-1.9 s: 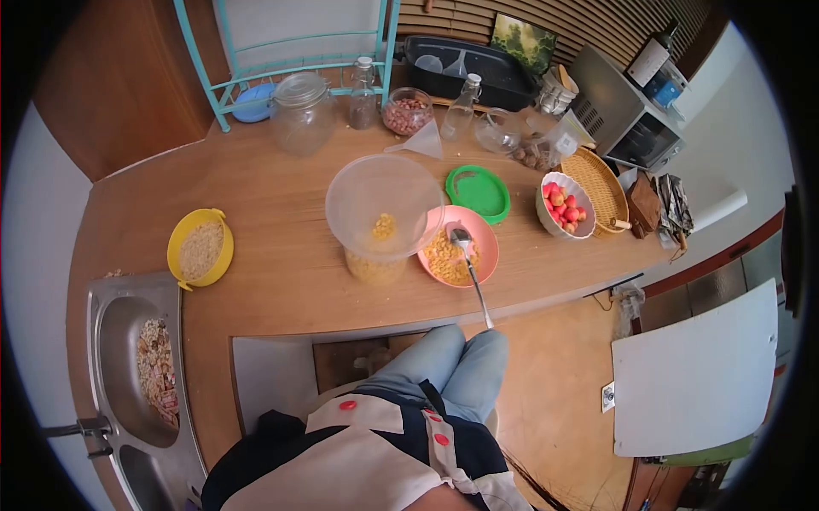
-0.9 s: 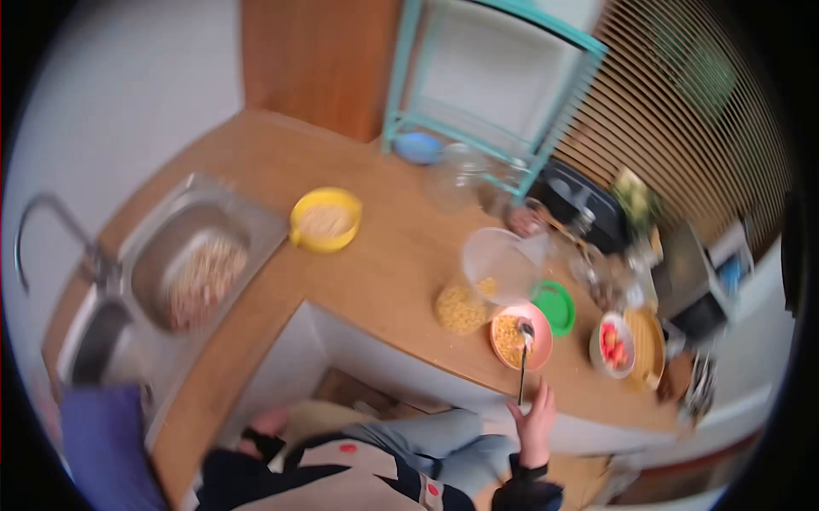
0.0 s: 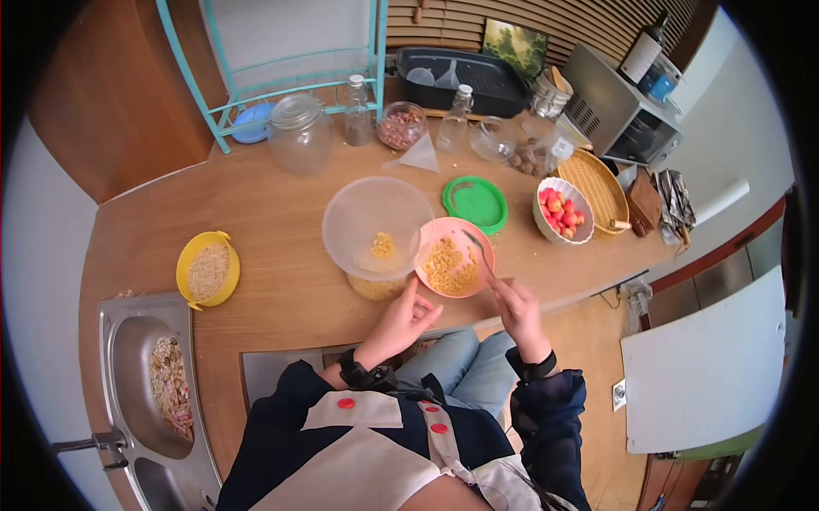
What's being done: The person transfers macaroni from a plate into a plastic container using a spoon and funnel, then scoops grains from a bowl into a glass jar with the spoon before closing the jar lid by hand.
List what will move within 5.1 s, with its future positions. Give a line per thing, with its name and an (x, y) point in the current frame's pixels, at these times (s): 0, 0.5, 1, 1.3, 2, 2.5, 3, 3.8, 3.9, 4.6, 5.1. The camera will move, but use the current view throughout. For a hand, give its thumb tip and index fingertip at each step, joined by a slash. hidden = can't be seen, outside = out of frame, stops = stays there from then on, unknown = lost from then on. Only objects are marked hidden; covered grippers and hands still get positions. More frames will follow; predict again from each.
metal spoon: (488, 266) (481, 269) (462, 262) (486, 297) (474, 266) stops
large translucent funnel: (379, 230) (379, 230) (379, 230) (379, 230) (380, 224) (371, 204) (373, 203) (364, 207) (367, 214) (368, 223) (368, 223)
left hand: (438, 311)/(420, 274) (429, 292)/(422, 277) (438, 276)/(430, 282) (438, 275)/(429, 279) (379, 280)/(374, 265) (367, 275)/(361, 266) (376, 261)/(368, 255) (371, 267)/(362, 263) (373, 271)/(365, 267) (375, 285)/(368, 273) (441, 297)/(419, 274)
right hand: (499, 294)/(492, 277) (499, 292)/(494, 283) (481, 286)/(473, 276) (512, 325)/(498, 312) (506, 289)/(502, 268) (520, 277)/(519, 272) (518, 278)/(518, 276) (518, 281)/(518, 277) (519, 280)/(518, 276) (506, 288)/(519, 269) (478, 293)/(479, 276)

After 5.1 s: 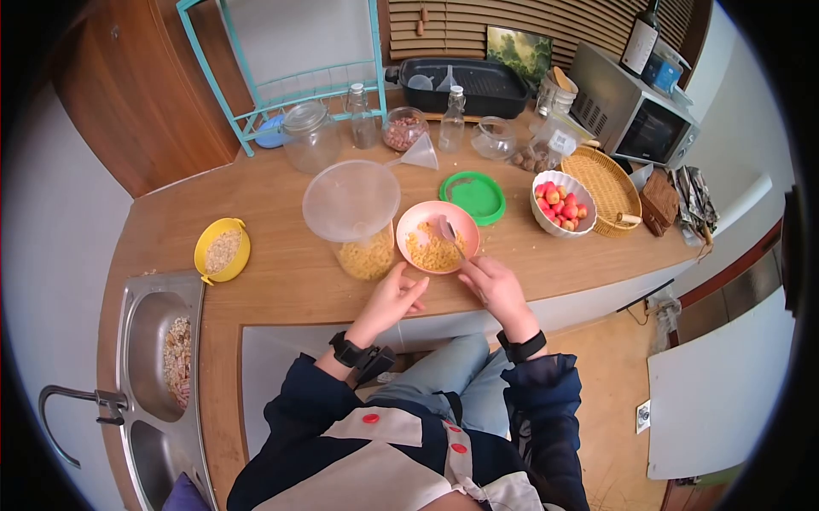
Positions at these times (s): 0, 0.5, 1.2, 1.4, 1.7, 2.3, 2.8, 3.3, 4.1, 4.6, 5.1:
metal spoon: (462, 252) (474, 230) (479, 240) (464, 235) (471, 249) (455, 261) (489, 259) (506, 264) (499, 259) (500, 252) (473, 164)
pink plate of macaroni: (438, 236) (439, 236) (440, 237) (439, 236) (441, 237) (442, 238) (444, 240) (456, 238) stops
left hand: (425, 281)/(409, 262) (423, 260)/(418, 256) (425, 261)/(417, 252) (425, 262)/(417, 250) (426, 263)/(419, 253) (425, 261)/(421, 250) (425, 260)/(426, 253) (425, 253)/(432, 251) (431, 259)/(433, 251) (380, 290)/(364, 274) (351, 246)/(333, 237)
right hand: (463, 279)/(463, 261) (494, 231)/(482, 232) (496, 242)/(486, 241) (475, 236)/(466, 235) (482, 255)/(475, 253) (464, 284)/(463, 270) (496, 277)/(497, 269) (530, 256)/(516, 261) (532, 255)/(516, 257) (535, 252)/(520, 254) (529, 151)/(507, 156)

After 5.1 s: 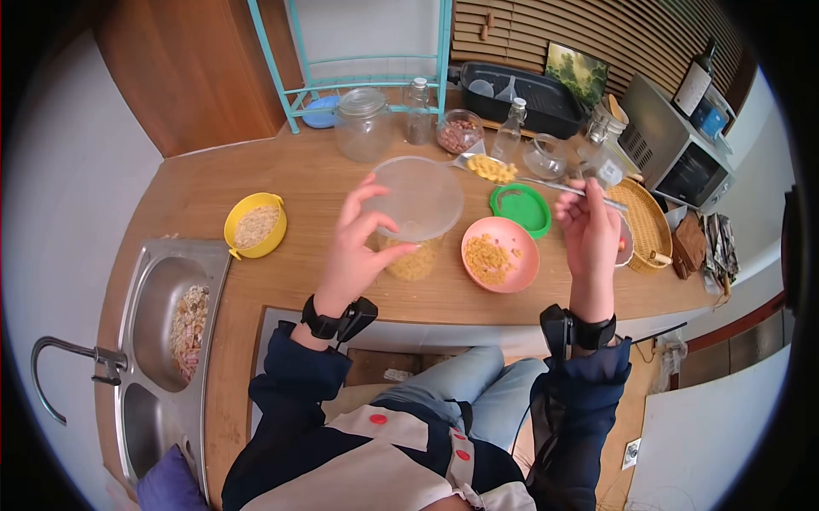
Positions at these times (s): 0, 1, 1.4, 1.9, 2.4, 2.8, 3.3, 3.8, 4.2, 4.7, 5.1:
metal spoon: (537, 183) (490, 180) (491, 176) (494, 174) (495, 174) (492, 181) (556, 238) (548, 275) (546, 279) stops
large translucent funnel: (412, 201) (413, 201) (413, 203) (412, 202) (413, 202) (413, 201) (407, 193) (401, 185) (399, 182) (405, 195) (404, 198)
left hand: (408, 245)/(392, 233) (403, 239)/(383, 230) (403, 239)/(384, 231) (403, 238)/(384, 230) (404, 240)/(387, 232) (407, 239)/(387, 232) (402, 236)/(381, 229) (399, 227)/(382, 221) (399, 226)/(384, 221) (409, 238)/(396, 230) (470, 301)/(461, 286)
right hand: (597, 182)/(575, 183) (538, 173)/(512, 178) (542, 172)/(517, 174) (545, 171)/(520, 173) (543, 175)/(517, 175) (532, 186)/(511, 184) (573, 264)/(563, 250) (565, 297)/(558, 284) (563, 304)/(554, 291) (556, 305)/(549, 293) (543, 306)/(547, 296)

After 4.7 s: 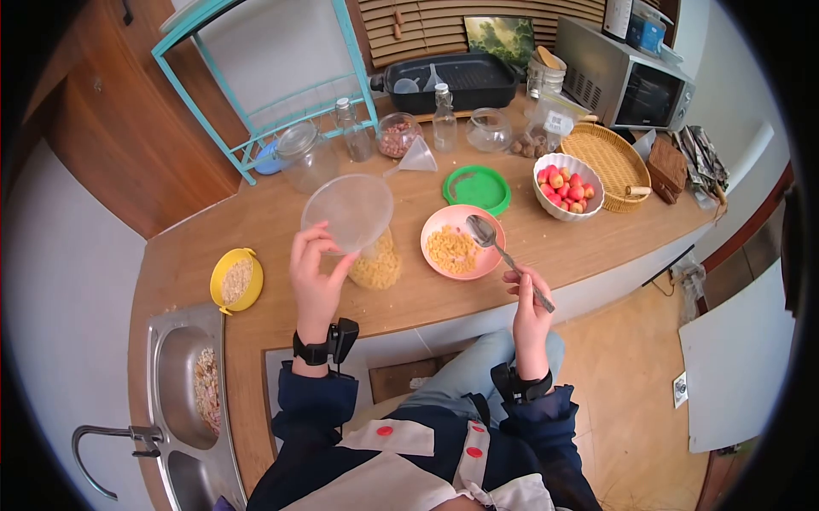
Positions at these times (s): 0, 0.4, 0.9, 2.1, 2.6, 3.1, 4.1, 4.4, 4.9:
metal spoon: (507, 258) (509, 259) (474, 264) (470, 259) (467, 250) (499, 264) (484, 264) (501, 258) (490, 176)
left hand: (354, 256)/(337, 253) (436, 297)/(423, 285) (437, 264)/(420, 248) (437, 268)/(424, 250) (439, 268)/(420, 246) stops
right hand: (526, 276)/(517, 266) (515, 280)/(515, 270) (488, 290)/(486, 279) (477, 288)/(474, 275) (480, 269)/(478, 259) (512, 281)/(510, 274) (515, 269)/(501, 268) (536, 264)/(520, 262) (543, 174)/(520, 173)

